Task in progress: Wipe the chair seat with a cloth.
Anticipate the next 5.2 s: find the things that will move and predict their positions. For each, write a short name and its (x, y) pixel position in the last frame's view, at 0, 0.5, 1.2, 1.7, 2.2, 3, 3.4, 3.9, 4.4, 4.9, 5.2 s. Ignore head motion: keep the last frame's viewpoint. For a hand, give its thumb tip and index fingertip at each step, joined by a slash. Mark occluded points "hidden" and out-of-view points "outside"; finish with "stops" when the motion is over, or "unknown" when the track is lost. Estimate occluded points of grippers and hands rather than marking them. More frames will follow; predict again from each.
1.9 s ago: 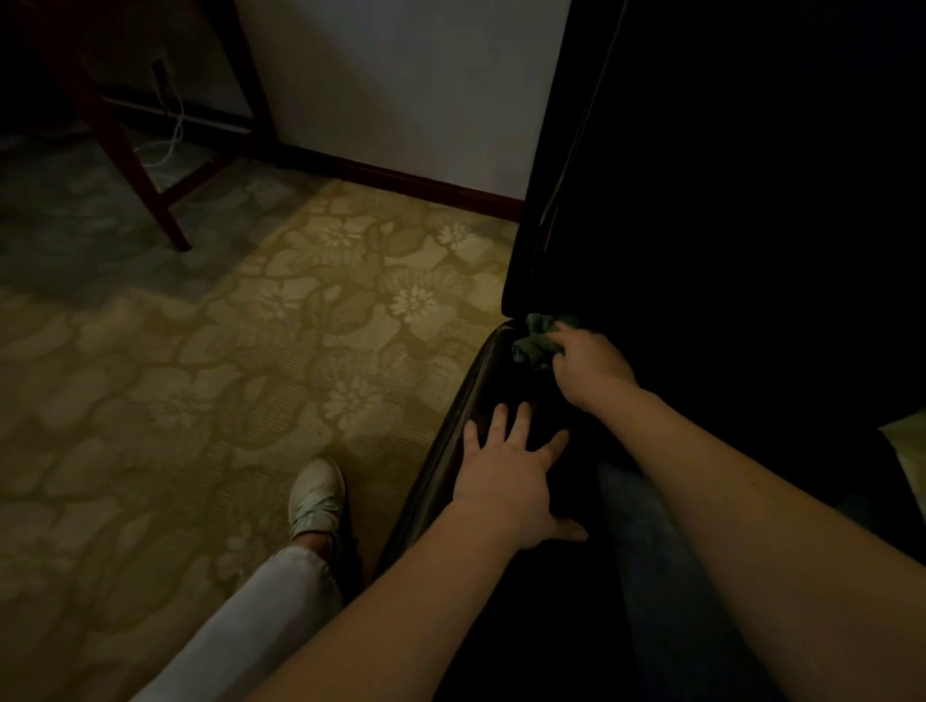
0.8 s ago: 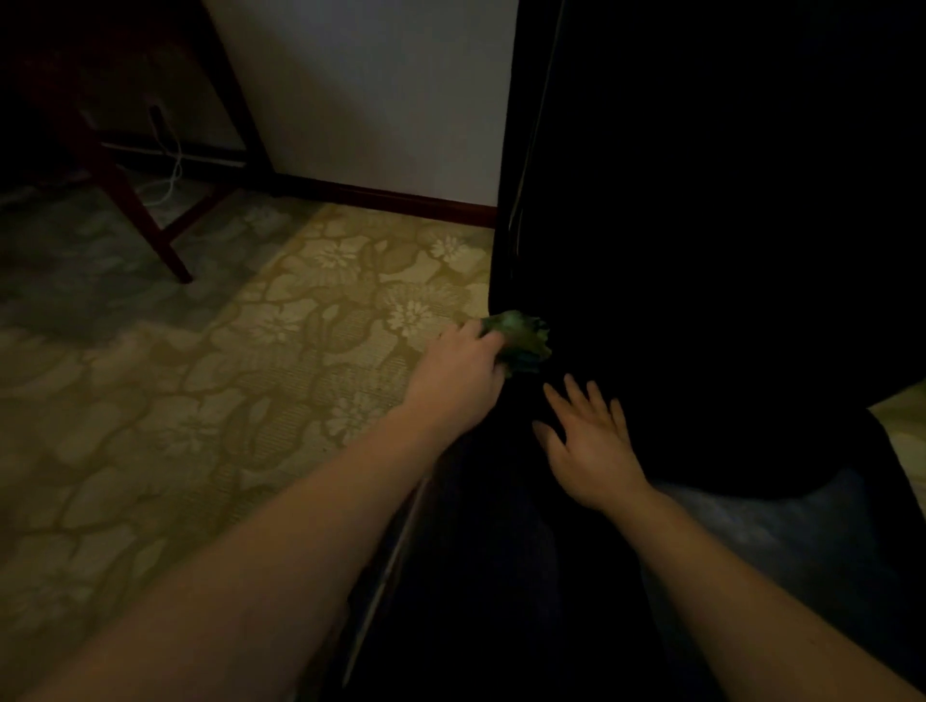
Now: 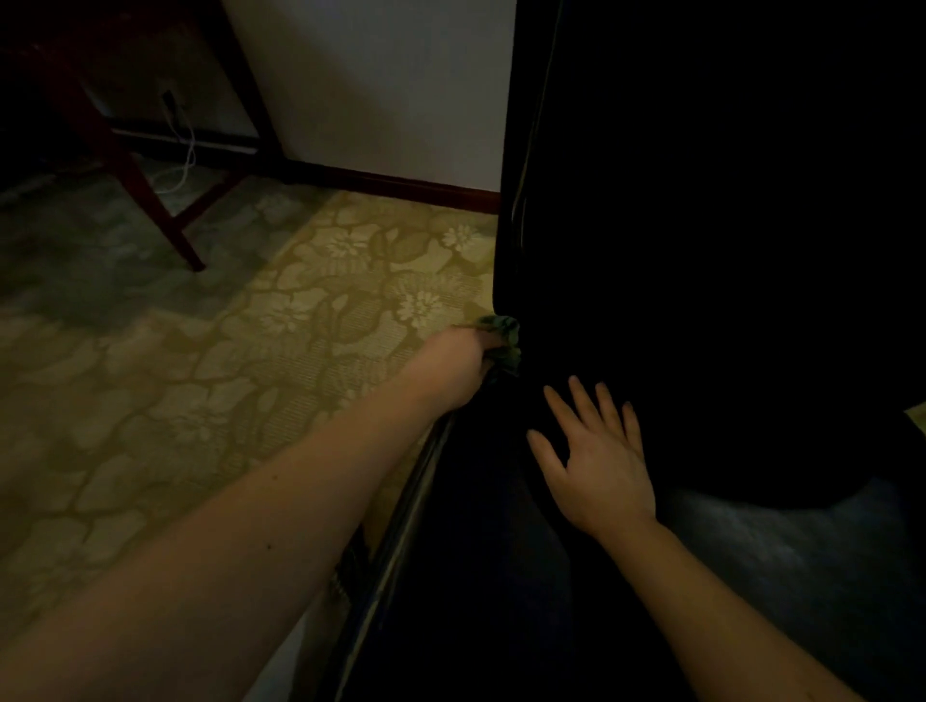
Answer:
green cloth: (501, 343) (506, 341) (490, 352) (497, 340) (482, 357) (482, 356) (485, 351) (491, 340) (465, 378) (450, 383) (437, 416)
black leather swivel chair: (702, 365) (695, 360) (686, 363) (692, 366) (697, 370) (706, 374) (698, 375) (696, 374) (689, 373) (650, 377) (648, 374)
left hand: (487, 355)/(504, 338) (488, 349)/(497, 330) (473, 363)/(487, 341) (478, 354)/(491, 334) (466, 368)/(480, 343) (459, 375)/(477, 352) (475, 361)/(476, 342) (475, 349)/(480, 335) (447, 390)/(455, 368) (436, 389)/(443, 369) (423, 426)/(429, 402)
right hand: (537, 429)/(551, 381) (528, 434)/(545, 389) (502, 462)/(501, 421) (512, 455)/(505, 417) (515, 455)/(521, 412) (519, 452)/(529, 416) (507, 459)/(529, 415) (510, 460)/(528, 419) (507, 466)/(518, 418) (480, 512)/(494, 451) (482, 510)/(496, 450)

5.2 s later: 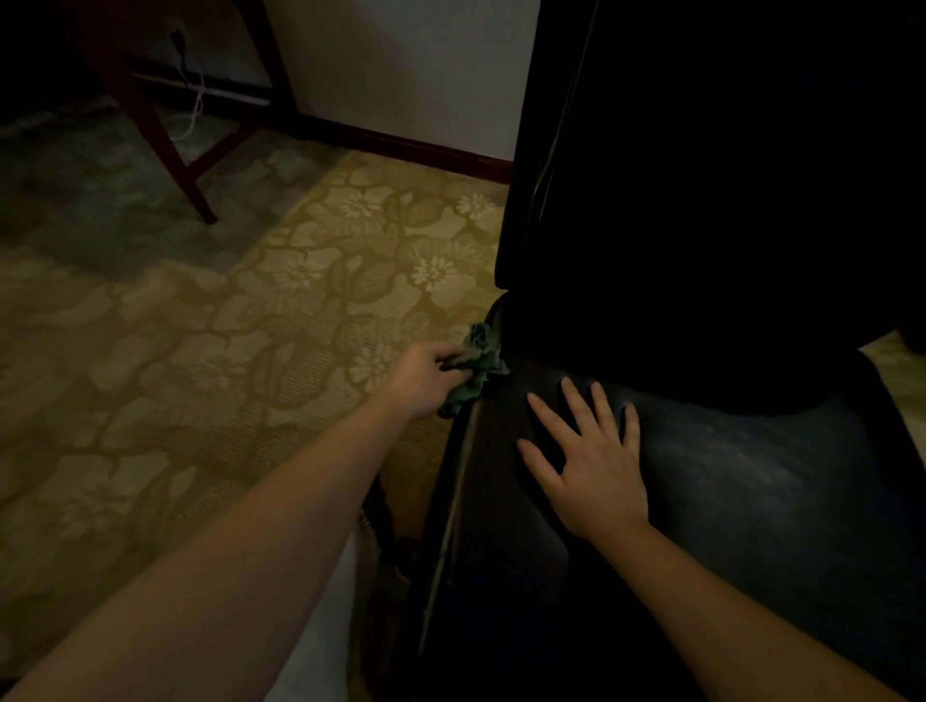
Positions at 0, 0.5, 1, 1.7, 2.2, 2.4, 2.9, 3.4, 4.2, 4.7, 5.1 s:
green cloth: (477, 362) (501, 325) (485, 352) (503, 341) (483, 378) (488, 366) (480, 400) (477, 417) (481, 414) (485, 399) (478, 426)
black leather swivel chair: (683, 326) (683, 321) (685, 322) (688, 327) (681, 332) (680, 334) (672, 340) (679, 333) (672, 334) (682, 340) (687, 344)
left hand: (465, 369)/(468, 349) (496, 325)/(496, 307) (479, 359)/(471, 335) (498, 349)/(494, 331) (475, 387)/(472, 364) (480, 380)/(476, 358) (469, 411)/(468, 392) (465, 433)/(464, 413) (466, 432)/(466, 404) (469, 417)/(469, 392) (461, 444)/(464, 418)
right hand: (525, 440)/(534, 392) (525, 443)/(533, 397) (527, 444)/(534, 397) (525, 448)/(533, 399) (525, 468)/(531, 412) (516, 483)/(526, 416) (515, 490)/(523, 422) (514, 484)/(525, 416) (514, 483)/(524, 417) (511, 476)/(527, 412) (513, 501)/(531, 433)

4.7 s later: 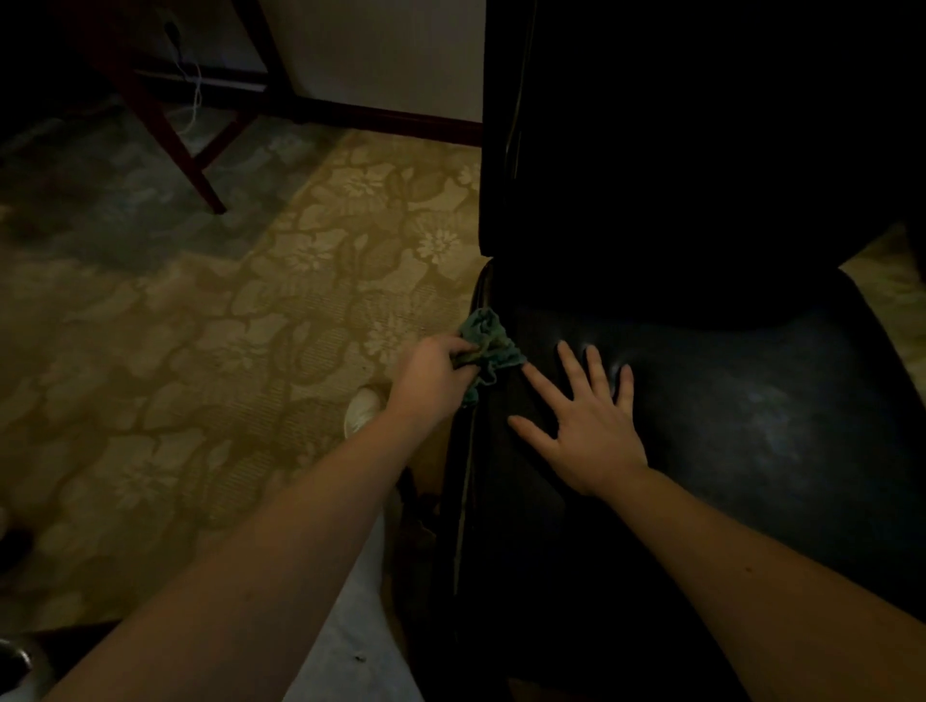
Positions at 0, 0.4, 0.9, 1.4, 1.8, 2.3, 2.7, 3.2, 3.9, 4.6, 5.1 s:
green cloth: (488, 349) (482, 373) (485, 392) (482, 401) (482, 381) (481, 381) (478, 416) (482, 387) (477, 410) (466, 433) (464, 445)
black leather swivel chair: (668, 275) (671, 278) (655, 288) (666, 294) (665, 288) (656, 293) (641, 291) (644, 294) (653, 289) (682, 298) (684, 301)
left hand: (474, 365)/(473, 344) (467, 390)/(469, 367) (469, 405)/(463, 382) (466, 413)/(464, 389) (470, 394)/(464, 373) (466, 392)/(465, 368) (462, 432)/(463, 405) (466, 398)/(465, 373) (465, 422)/(463, 396) (447, 444)/(445, 424) (448, 454)/(446, 434)
right hand: (513, 414)/(527, 358) (516, 435)/(531, 375) (543, 471)/(561, 409) (536, 463)/(559, 404) (535, 459)/(557, 404) (533, 458)/(558, 402) (541, 458)/(560, 405) (537, 454)/(558, 403) (539, 456)/(559, 403) (537, 446)/(562, 398) (533, 448)/(560, 397)

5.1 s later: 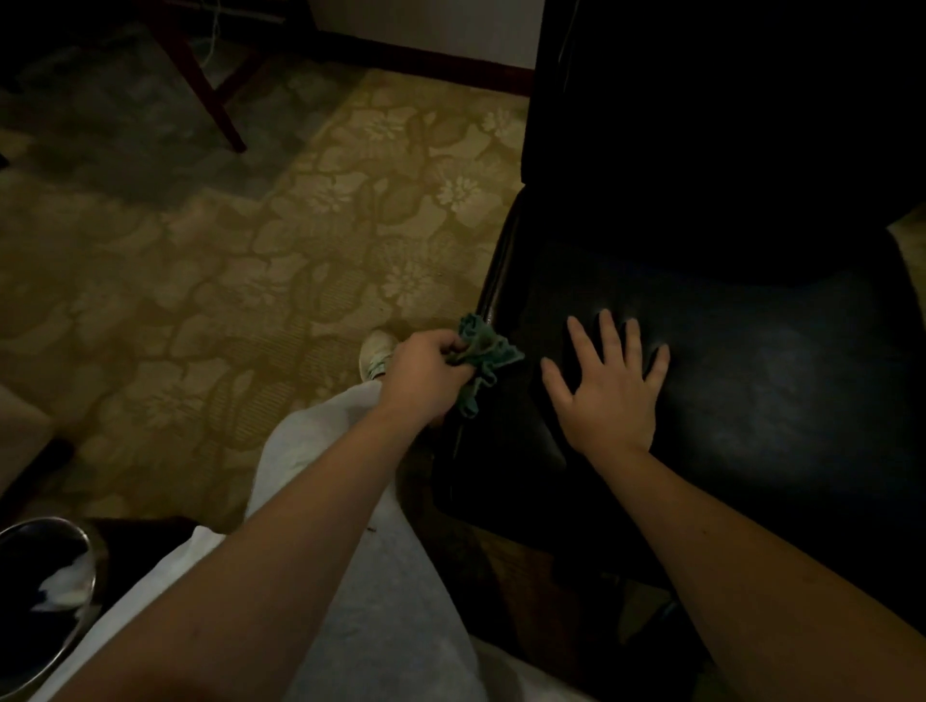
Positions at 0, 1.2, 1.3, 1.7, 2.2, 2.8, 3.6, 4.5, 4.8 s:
green cloth: (483, 358) (501, 400) (501, 417) (503, 452) (476, 404) (476, 406) (444, 443) (424, 424) (417, 454)
black leather swivel chair: (706, 220) (678, 226) (678, 225) (683, 236) (700, 229) (705, 236) (728, 246) (740, 245) (738, 243)
left hand: (469, 363)/(467, 348) (490, 407)/(484, 389) (493, 427)/(487, 412) (491, 460)/(487, 441) (462, 413)/(461, 402) (466, 416)/(461, 399) (434, 454)/(429, 444) (414, 430)/(413, 428) (414, 459)/(410, 457)
right hand: (549, 359)/(577, 319) (556, 455)/(575, 381) (557, 458)/(576, 383) (553, 456)/(573, 378) (523, 443)/(557, 360) (535, 458)/(559, 369) (519, 441)/(553, 355) (502, 417)/(546, 340) (505, 421)/(548, 344)

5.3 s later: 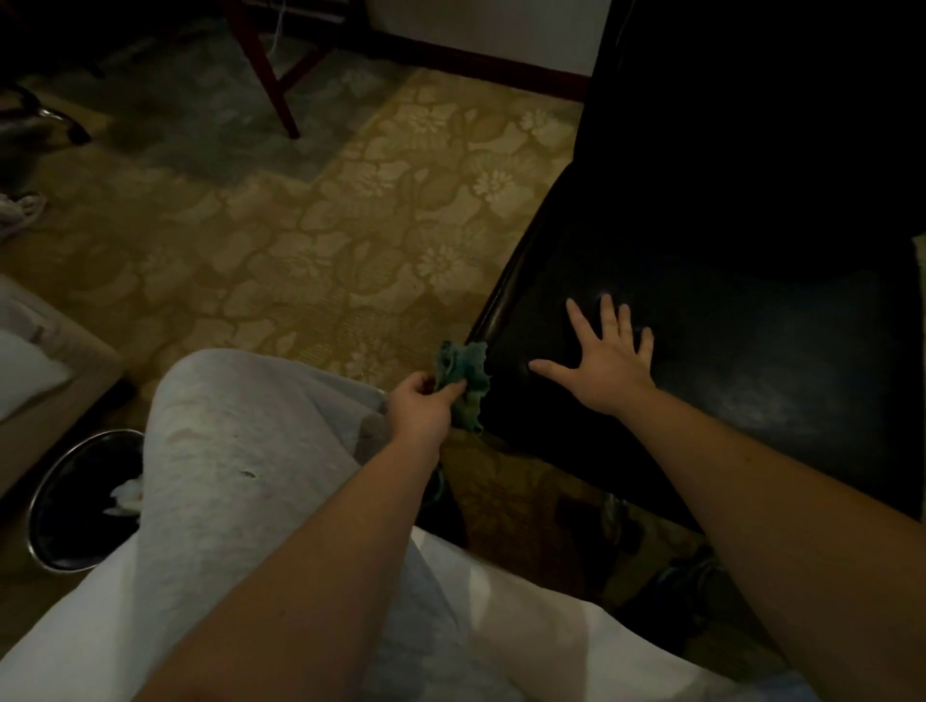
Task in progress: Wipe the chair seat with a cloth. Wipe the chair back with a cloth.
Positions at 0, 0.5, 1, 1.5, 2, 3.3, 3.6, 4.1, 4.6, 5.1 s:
green cloth: (463, 378) (458, 377) (450, 408) (471, 352) (519, 347) outside outside outside outside outside
black leather swivel chair: (742, 211) (747, 213) (736, 204) (750, 195) (739, 166) outside outside outside outside outside
left hand: (460, 380)/(452, 378) (454, 383)/(451, 380) (447, 417)/(445, 411) (465, 353)/(462, 347) (510, 349)/(510, 342) outside unknown
right hand: (531, 362)/(572, 299) (532, 363)/(572, 300) (534, 362)/(573, 301) (550, 374)/(578, 310) (593, 372)/(592, 344) outside outside outside outside outside

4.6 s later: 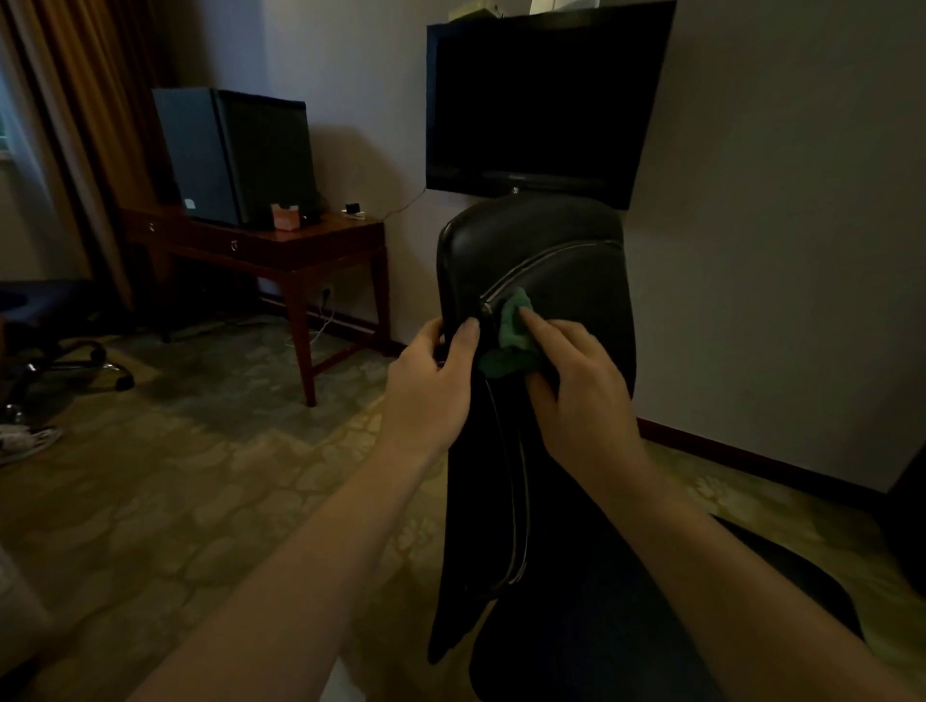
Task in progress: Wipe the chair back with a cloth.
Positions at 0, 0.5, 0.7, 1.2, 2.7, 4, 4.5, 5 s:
green cloth: (514, 340) (513, 362) (507, 328) (516, 336) (520, 342) (524, 367) (525, 368) (539, 392)
black leather swivel chair: (567, 499) (552, 490) (546, 501) (575, 531) (592, 518) (583, 499) (584, 504) (585, 506)
left hand: (470, 316)/(481, 318) (469, 316)/(484, 326) (470, 326)/(483, 333) (492, 318)/(499, 323) (487, 375)/(490, 354) (475, 363)/(474, 347) (474, 368)/(479, 350) (474, 368)/(479, 353)
right hand: (528, 368)/(528, 306) (528, 400)/(514, 348) (520, 369)/(509, 313) (533, 376)/(516, 321) (530, 380)/(511, 329) (530, 412)/(511, 365) (536, 409)/(516, 364) (548, 434)/(530, 388)

